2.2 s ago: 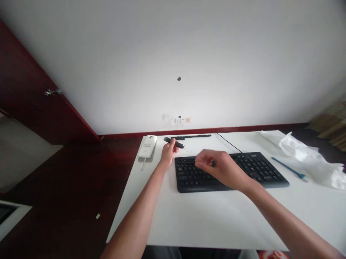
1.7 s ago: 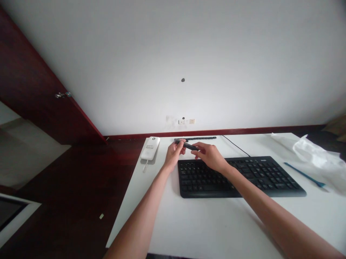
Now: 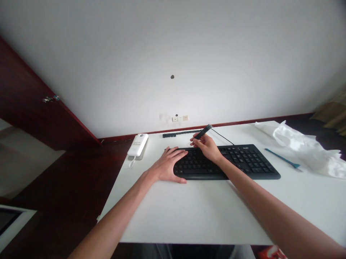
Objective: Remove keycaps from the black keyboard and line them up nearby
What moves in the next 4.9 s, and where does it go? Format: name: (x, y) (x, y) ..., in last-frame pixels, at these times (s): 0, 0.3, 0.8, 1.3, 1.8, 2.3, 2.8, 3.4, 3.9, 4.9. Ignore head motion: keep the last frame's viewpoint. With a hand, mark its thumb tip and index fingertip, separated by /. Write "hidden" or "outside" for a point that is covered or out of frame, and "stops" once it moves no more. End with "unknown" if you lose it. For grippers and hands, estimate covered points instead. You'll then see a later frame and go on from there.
black keycap puller with brush end: (202, 133) (202, 134) (199, 135) (197, 136) (195, 137) (193, 138) (191, 141) (197, 139) (206, 130) (209, 128)
left hand: (187, 186)/(189, 153) (192, 167)/(186, 149) (187, 163)/(186, 153) (191, 166)/(188, 155) (189, 163)/(190, 155) (188, 163)/(190, 156) (187, 163)/(190, 156) (187, 163)/(190, 156) (184, 158)/(188, 153) (179, 142)/(181, 142)
right hand: (192, 139)/(194, 137) (192, 139)/(195, 138) (191, 141)/(193, 140) (189, 145)/(190, 143) (188, 149)/(188, 146) (189, 149)/(187, 147) (187, 151)/(186, 149) (191, 150)/(190, 148) (197, 135)/(197, 134) (199, 134)/(199, 134)

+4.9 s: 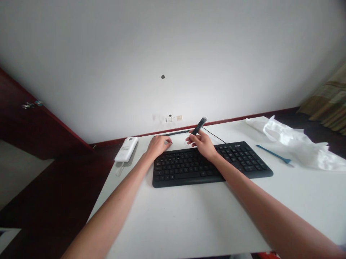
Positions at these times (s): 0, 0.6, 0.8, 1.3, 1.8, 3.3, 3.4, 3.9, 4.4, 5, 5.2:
black keycap puller with brush end: (198, 127) (197, 128) (197, 127) (196, 127) (196, 128) (193, 132) (192, 134) (189, 136) stops
left hand: (170, 144)/(171, 144) (168, 138)/(170, 138) (168, 138)/(170, 138) (167, 138)/(169, 136) (168, 138)/(169, 136) (193, 176)/(183, 159) (195, 182)/(184, 158) stops
right hand: (189, 135)/(189, 134) (188, 135)/(189, 135) (188, 135)/(188, 135) (188, 136)/(188, 135) (187, 136)/(188, 136) (184, 142)/(185, 141) (183, 143)/(185, 142) (182, 146)/(183, 145) stops

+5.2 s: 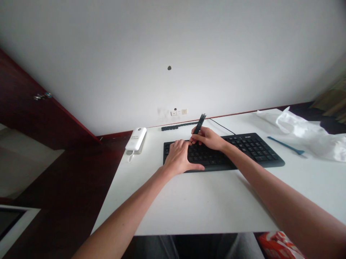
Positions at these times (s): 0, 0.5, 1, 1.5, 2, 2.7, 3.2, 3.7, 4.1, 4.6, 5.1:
black keycap puller with brush end: (199, 125) (199, 126) (203, 127) (199, 127) (197, 129) (208, 125) (206, 125) (205, 125) (201, 126) (206, 126) (201, 128)
left hand: (205, 169)/(193, 146) (205, 168)/(192, 146) (205, 168)/(192, 147) (203, 165)/(194, 146) (200, 161)/(194, 148) (198, 158)/(194, 143) (202, 158)/(198, 144) (198, 157)/(199, 146) stops
right hand: (191, 137)/(193, 135) (191, 136)/(193, 135) (193, 136)/(195, 134) (192, 138)/(192, 136) (192, 142)/(191, 139) (197, 133)/(199, 130) (198, 134)/(199, 133) (197, 135)/(198, 134) (196, 138)/(195, 136) (198, 138)/(198, 137) (196, 141)/(195, 139)

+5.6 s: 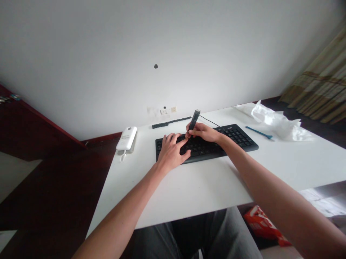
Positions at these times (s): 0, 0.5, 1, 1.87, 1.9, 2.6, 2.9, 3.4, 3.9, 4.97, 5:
left hand: (190, 150)/(189, 139) (189, 149)/(188, 138) (195, 144)/(190, 138) (187, 140)/(188, 139) (187, 140)/(188, 139) (198, 146)/(192, 137) (199, 148)/(193, 138) (199, 150)/(193, 137) (190, 143)/(191, 141) (193, 146)/(193, 139) (193, 146)/(193, 139)
right hand: (188, 132)/(187, 132) (191, 127)/(192, 126) (191, 128)/(192, 128) (191, 128)/(191, 128) (191, 128)/(191, 128) (191, 129)/(191, 128) (191, 129)/(191, 128) (189, 130)/(190, 129) (189, 135)/(188, 133) (192, 131)/(192, 129) (192, 130)/(192, 129)

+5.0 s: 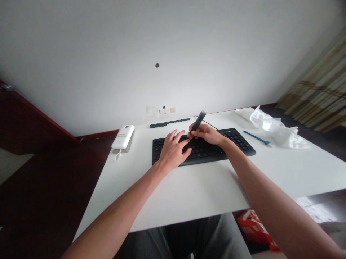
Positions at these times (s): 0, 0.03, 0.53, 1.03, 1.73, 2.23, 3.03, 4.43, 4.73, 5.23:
black keycap puller with brush end: (198, 122) (198, 122) (203, 117) stops
black keycap: hidden hidden hidden (178, 141) (159, 136) (158, 136) (168, 127) (167, 123) stops
left hand: (190, 148)/(191, 141) (190, 148)/(191, 141) (189, 145)/(189, 137) (180, 142)/(180, 141) (159, 135)/(159, 137) (158, 134)/(159, 134) (170, 127)/(172, 129) (169, 125)/(169, 123) (169, 125)/(169, 123) (177, 123)/(176, 122)
right hand: (191, 133)/(190, 131) (191, 132)/(190, 131) (194, 125)/(195, 125) stops

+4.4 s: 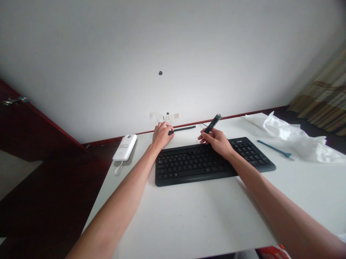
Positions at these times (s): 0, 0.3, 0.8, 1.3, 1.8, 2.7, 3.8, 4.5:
black keycap: hidden hidden hidden (191, 153) (181, 139) (174, 134) stops
left hand: (173, 134)/(173, 131) (173, 134)/(173, 131) (181, 132)/(180, 131) (188, 155)/(190, 153) (179, 141)/(182, 140) (175, 134)/(176, 135) stops

